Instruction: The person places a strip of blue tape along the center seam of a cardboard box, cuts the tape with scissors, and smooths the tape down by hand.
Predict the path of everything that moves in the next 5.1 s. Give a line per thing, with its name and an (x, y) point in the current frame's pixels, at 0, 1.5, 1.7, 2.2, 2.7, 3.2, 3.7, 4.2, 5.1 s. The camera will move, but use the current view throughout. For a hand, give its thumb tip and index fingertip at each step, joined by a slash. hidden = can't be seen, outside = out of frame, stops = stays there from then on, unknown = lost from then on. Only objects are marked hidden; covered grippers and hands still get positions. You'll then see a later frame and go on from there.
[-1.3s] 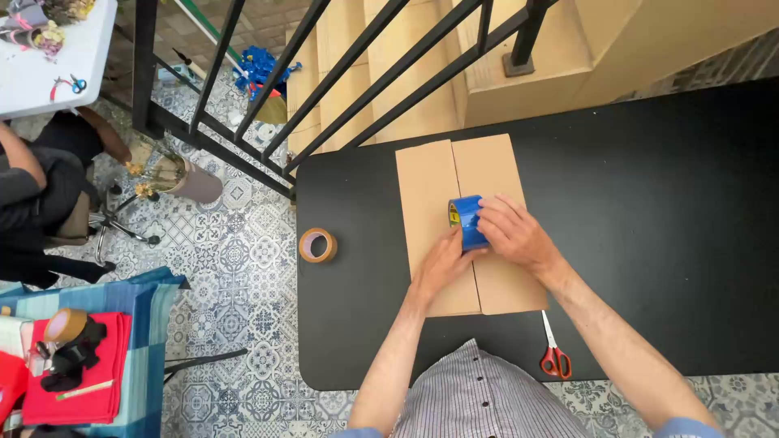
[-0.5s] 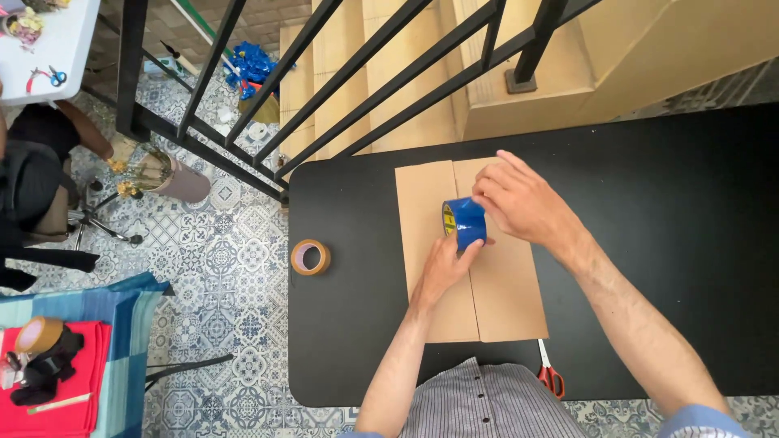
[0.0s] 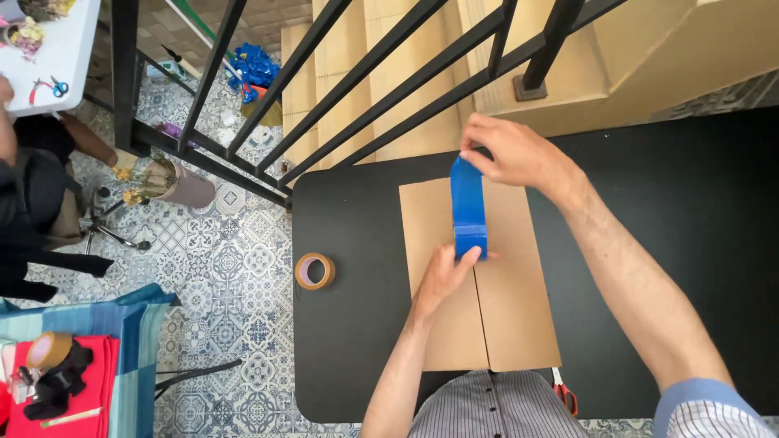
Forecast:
left hand: (484, 246)/(491, 257) (470, 215)/(485, 234) (468, 210)/(483, 227) (472, 219)/(493, 242) (471, 223)/(495, 249) (468, 247)/(495, 268) (480, 236)/(479, 264) (482, 244)/(482, 263) (481, 274)/(497, 259)
right hand: (463, 156)/(474, 153) (457, 146)/(461, 148) (456, 118)/(457, 121) (457, 153)/(458, 158) (452, 179)/(449, 185) (466, 194)/(467, 193) (457, 157)/(455, 185) (476, 139)/(453, 173) (474, 156)/(461, 188)

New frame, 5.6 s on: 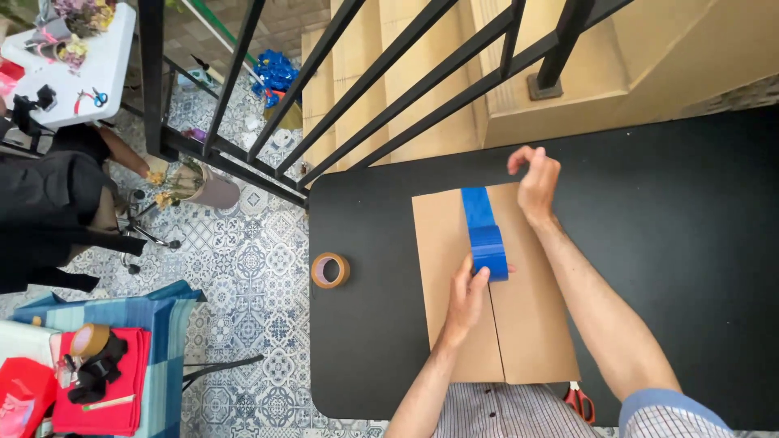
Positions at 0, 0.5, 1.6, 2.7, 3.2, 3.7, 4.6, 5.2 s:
blue tape roll: (488, 253) (485, 260) (489, 311) (505, 366) (509, 388) (510, 403) (509, 419) (521, 425)
left hand: (487, 269)/(499, 260) (506, 404)/(505, 330) (505, 367)/(505, 321) (497, 353)/(495, 313) (496, 352)/(496, 308) (500, 348)/(494, 302) (500, 344)/(486, 293) (494, 337)/(490, 296)
right hand: (532, 153)/(496, 175) (474, 284)/(472, 270) (476, 300)/(474, 300) (491, 364)/(488, 349) (500, 377)/(497, 371) (501, 388)/(500, 391) (501, 412)/(498, 404) (513, 416)/(509, 416)

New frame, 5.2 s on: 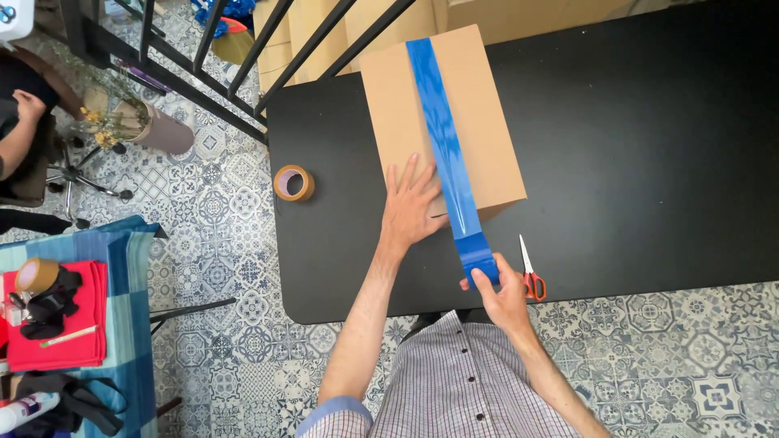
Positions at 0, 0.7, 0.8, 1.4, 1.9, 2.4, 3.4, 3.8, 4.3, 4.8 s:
blue tape roll: (478, 262) (483, 272) (481, 273) (474, 273) (471, 268) (466, 245) (465, 242) (461, 248) (467, 260) (464, 264)
red-handled scissors: (529, 271) (529, 271) (529, 271) (529, 271) (529, 271) (529, 271) (537, 274) (564, 249) (525, 248) (502, 238)
left hand: (456, 217)/(452, 177) (451, 217)/(451, 176) (453, 214)/(450, 176) (433, 182)/(428, 155) (467, 202)/(424, 152) (473, 216)/(425, 152) (419, 250)/(424, 254) (470, 264)/(465, 251) (478, 261)/(481, 265) (478, 265)/(480, 268)
right hand: (473, 271)/(470, 272) (476, 270)/(474, 278) (474, 271)/(473, 281) (467, 275)/(466, 282) (465, 273)/(466, 280) (467, 263)/(466, 259) (531, 293)/(540, 290) (553, 273)/(558, 251) (539, 282)/(544, 255) (520, 270)/(528, 247)

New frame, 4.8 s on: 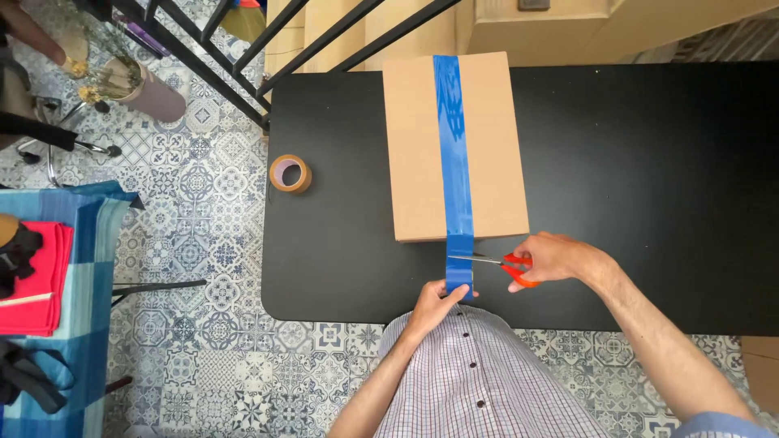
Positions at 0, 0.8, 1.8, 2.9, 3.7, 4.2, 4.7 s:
blue tape roll: (459, 283) (443, 297) (340, 272) stops
red-handled scissors: (500, 263) (497, 264) (488, 279) (499, 285) stops
left hand: (472, 286)/(473, 289) (456, 308)/(449, 314) (368, 286)/(341, 275) (459, 245)/(439, 230) (461, 246)/(438, 231) (451, 248)/(437, 231) (439, 208)/(435, 197)
right hand: (512, 297)/(522, 275) (512, 297)/(520, 276) (487, 273)/(483, 260) (457, 253)/(459, 256) (464, 239)/(483, 229) (458, 246)/(481, 230) (474, 217)/(482, 198)

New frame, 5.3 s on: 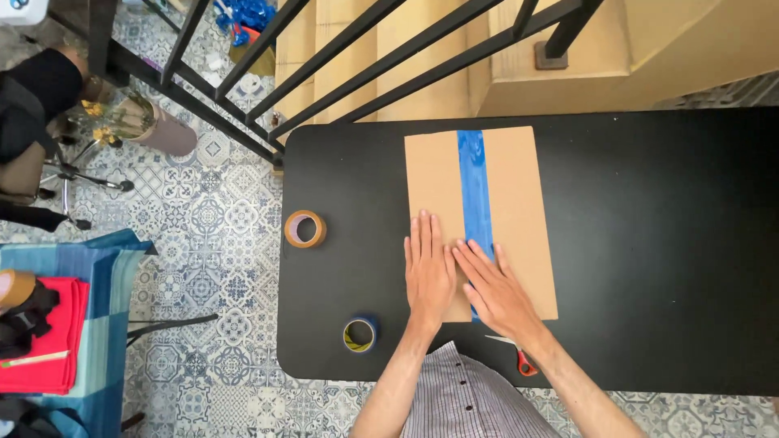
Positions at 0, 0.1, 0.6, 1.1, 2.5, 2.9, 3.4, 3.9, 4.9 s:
left hand: (444, 249)/(435, 217) (446, 248)/(437, 218) (448, 246)/(437, 216) (438, 269)/(410, 233) (396, 279)/(416, 279) (388, 291)/(413, 289) (388, 269)/(393, 257) (415, 284)/(394, 258) (398, 273)/(398, 261)
right hand: (462, 284)/(453, 251) (461, 268)/(449, 236) (460, 140)/(446, 114) (575, 211)/(566, 190) (479, 300)/(483, 267) (486, 301)/(484, 273) (532, 292)/(531, 263) (544, 291)/(533, 277) (465, 330)/(453, 310)

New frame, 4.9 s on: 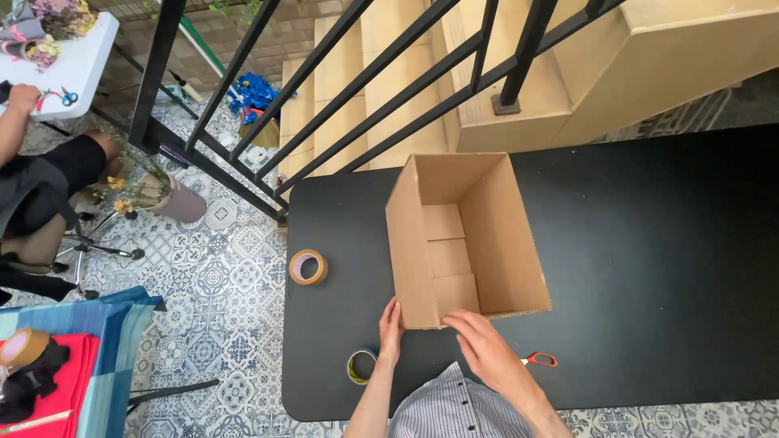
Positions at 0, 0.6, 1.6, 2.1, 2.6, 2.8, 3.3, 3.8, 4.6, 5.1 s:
cardboard box: (465, 241) (447, 253) (444, 245) (446, 242) (446, 246) stops
left hand: (397, 304)/(397, 295) (370, 296)/(385, 278) (428, 318)/(425, 292) (439, 307)/(430, 284) (436, 301)/(427, 277) (434, 300)/(427, 275) (432, 303)/(427, 274) (427, 302)/(386, 272) (426, 300)/(394, 275) (429, 300)/(397, 271)
right hand: (459, 335)/(447, 318) (473, 327)/(474, 324) (482, 315)/(473, 306) (464, 310)/(468, 280) (454, 292)/(460, 272) (454, 292)/(460, 274) (453, 280)/(457, 261) (474, 230)/(490, 198) (468, 197)/(475, 168) (468, 231)/(480, 201)

